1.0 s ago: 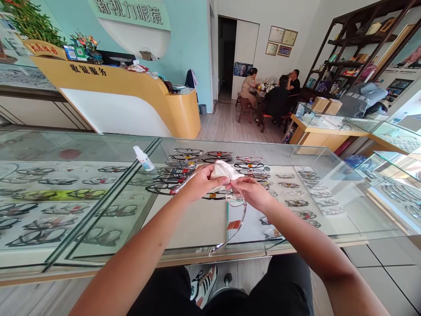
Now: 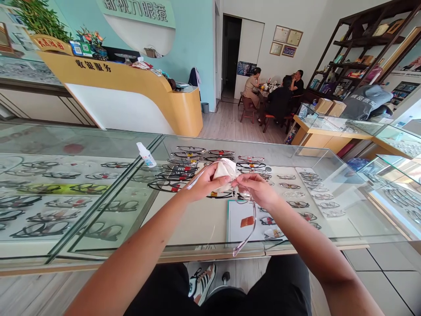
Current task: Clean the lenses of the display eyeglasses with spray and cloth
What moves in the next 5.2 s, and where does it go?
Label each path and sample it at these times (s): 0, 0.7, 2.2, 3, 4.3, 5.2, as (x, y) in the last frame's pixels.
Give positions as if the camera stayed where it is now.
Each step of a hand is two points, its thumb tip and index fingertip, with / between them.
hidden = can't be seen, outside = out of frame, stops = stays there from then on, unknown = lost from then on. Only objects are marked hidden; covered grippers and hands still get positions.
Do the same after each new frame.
clear pink eyeglasses: (230, 182) (240, 165) (256, 162) (249, 164) (247, 102) (244, 93)
beige cleaning cloth: (225, 171) (213, 167) (249, 223) (244, 223) stops
left hand: (232, 178)/(230, 172) (214, 155)/(212, 170) (249, 201)/(254, 183) (226, 172)/(224, 173) (195, 90)/(190, 78) (221, 115)/(205, 81)
right hand: (237, 179)/(234, 185) (249, 168)/(246, 174) (260, 158)/(257, 164) (274, 155)/(274, 147) (297, 105)/(297, 102) (261, 116)/(282, 86)

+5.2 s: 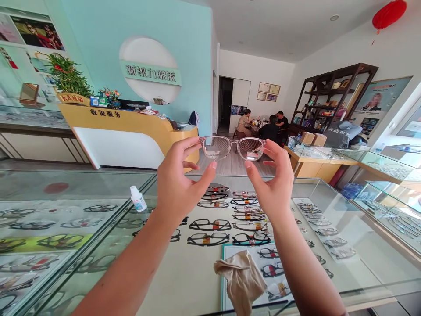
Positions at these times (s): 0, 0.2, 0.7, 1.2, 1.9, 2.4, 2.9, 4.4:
clear pink eyeglasses: (234, 147) (234, 148) (232, 151) (233, 151) (235, 151) (235, 153) (237, 156) (231, 153)
left hand: (215, 164)/(203, 140) (220, 164)/(204, 141) (217, 162)/(205, 141) (222, 166)/(200, 142) (222, 164)/(204, 141) (226, 167)/(204, 147) (230, 172)/(208, 150) (226, 167)/(200, 142)
right hand: (249, 163)/(263, 141) (249, 163)/(263, 143) (244, 166)/(263, 151) (249, 166)/(260, 147) (252, 167)/(264, 147) (251, 165)/(261, 146) (249, 168)/(259, 149) (253, 161)/(257, 150)

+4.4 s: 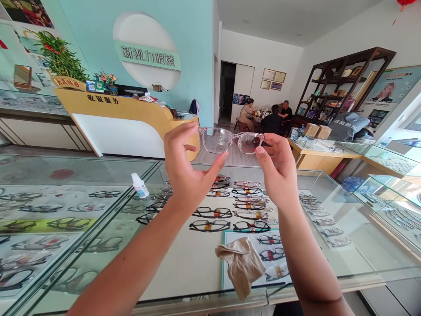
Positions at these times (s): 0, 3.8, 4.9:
clear pink eyeglasses: (233, 140) (235, 143) (238, 147)
left hand: (228, 155)/(200, 127) (228, 160)/(197, 124) (234, 164)/(203, 128)
right hand: (256, 150)/(261, 138) (310, 149)/(290, 135) (279, 144)/(267, 144)

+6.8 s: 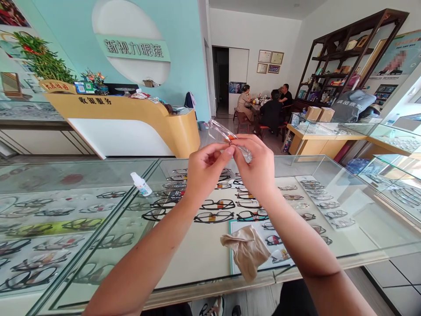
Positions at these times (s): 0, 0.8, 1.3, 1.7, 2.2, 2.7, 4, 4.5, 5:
clear pink eyeglasses: (227, 138) (215, 188) (214, 193) stops
thin gray-framed eyeglasses with orange tag: (220, 185) (220, 185) (220, 185) (220, 185) (220, 181) (219, 140) (224, 139) (212, 138) (217, 142)
left hand: (233, 149)/(233, 152) (214, 190)/(216, 189) (215, 198)/(215, 195) (215, 189)/(216, 186) (216, 184)/(217, 183) (224, 147)/(217, 148) (226, 148)/(218, 150) (216, 145)/(209, 146) (224, 151)/(220, 150)
right hand: (235, 146)/(226, 145) (249, 168)/(251, 176) (247, 170)/(254, 177) (249, 171)/(253, 176) (248, 171)/(252, 177) (243, 166)/(248, 173) (231, 161)/(235, 165) (265, 132)/(263, 132) (240, 153)/(221, 150)

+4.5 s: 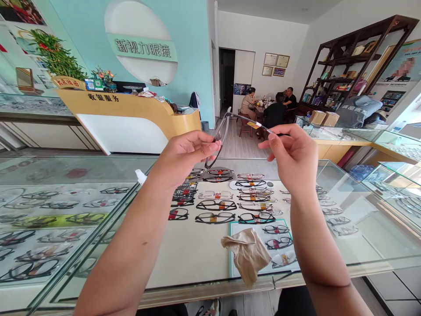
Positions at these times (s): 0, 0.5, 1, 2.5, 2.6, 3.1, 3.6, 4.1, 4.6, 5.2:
thin gray-framed eyeglasses with orange tag: (220, 139) (226, 142) (217, 133) (236, 185) (238, 186) (234, 186) (235, 187) (225, 196) (214, 212) (224, 202)
small white spray bottle: (141, 177) (141, 177) (141, 177) (141, 177) (141, 177) (141, 177) (144, 182) (188, 187) (206, 195) (215, 200)
left hand: (222, 146)/(215, 146) (230, 152)/(225, 151) (226, 142)/(219, 142) (159, 161)/(158, 165) (152, 165)/(151, 168) (142, 167)/(141, 168) (158, 180)/(147, 177) (177, 161)/(194, 184) (210, 178)/(213, 195) (222, 191)/(219, 206)
right hand: (271, 135)/(269, 135) (246, 155)/(226, 151) (245, 155)/(233, 144) (243, 181)/(238, 176) (244, 184)/(239, 178) (241, 187)/(237, 181) (242, 187)/(237, 183) (235, 192)/(226, 189) (227, 200)/(217, 203) (235, 191)/(225, 189)

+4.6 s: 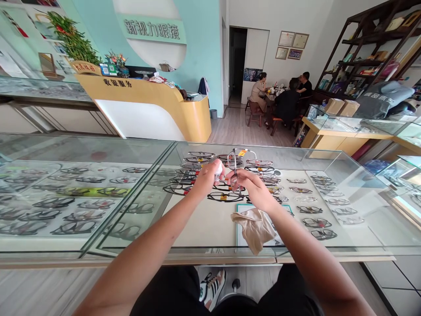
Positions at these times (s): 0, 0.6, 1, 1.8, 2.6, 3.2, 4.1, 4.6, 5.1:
beige cleaning cloth: (255, 228) (255, 228) (255, 228) (255, 228) (256, 230) (239, 190) (229, 161) (233, 162) (237, 167)
thin gray-framed eyeglasses with orange tag: (234, 170) (241, 166) (246, 166) (251, 162) (263, 154) (264, 155) (235, 170) (233, 175) (230, 176)
small white spray bottle: (218, 173) (226, 178) (171, 151) (161, 159) stops
left hand: (221, 159)/(223, 176) (232, 171)/(228, 186) (180, 142)/(183, 150) (170, 160)/(157, 156) (255, 222)/(253, 216) (235, 170)/(232, 171) (224, 161)/(221, 164) (232, 168)/(226, 162) (230, 171)/(230, 169)
right hand: (237, 180)/(227, 182) (244, 172)/(234, 170) (250, 169)/(239, 166) (256, 164)/(245, 160) (266, 159)/(256, 153) (268, 159)/(257, 154) (239, 176)/(229, 178) (235, 180)/(228, 186) (233, 179)/(228, 190)

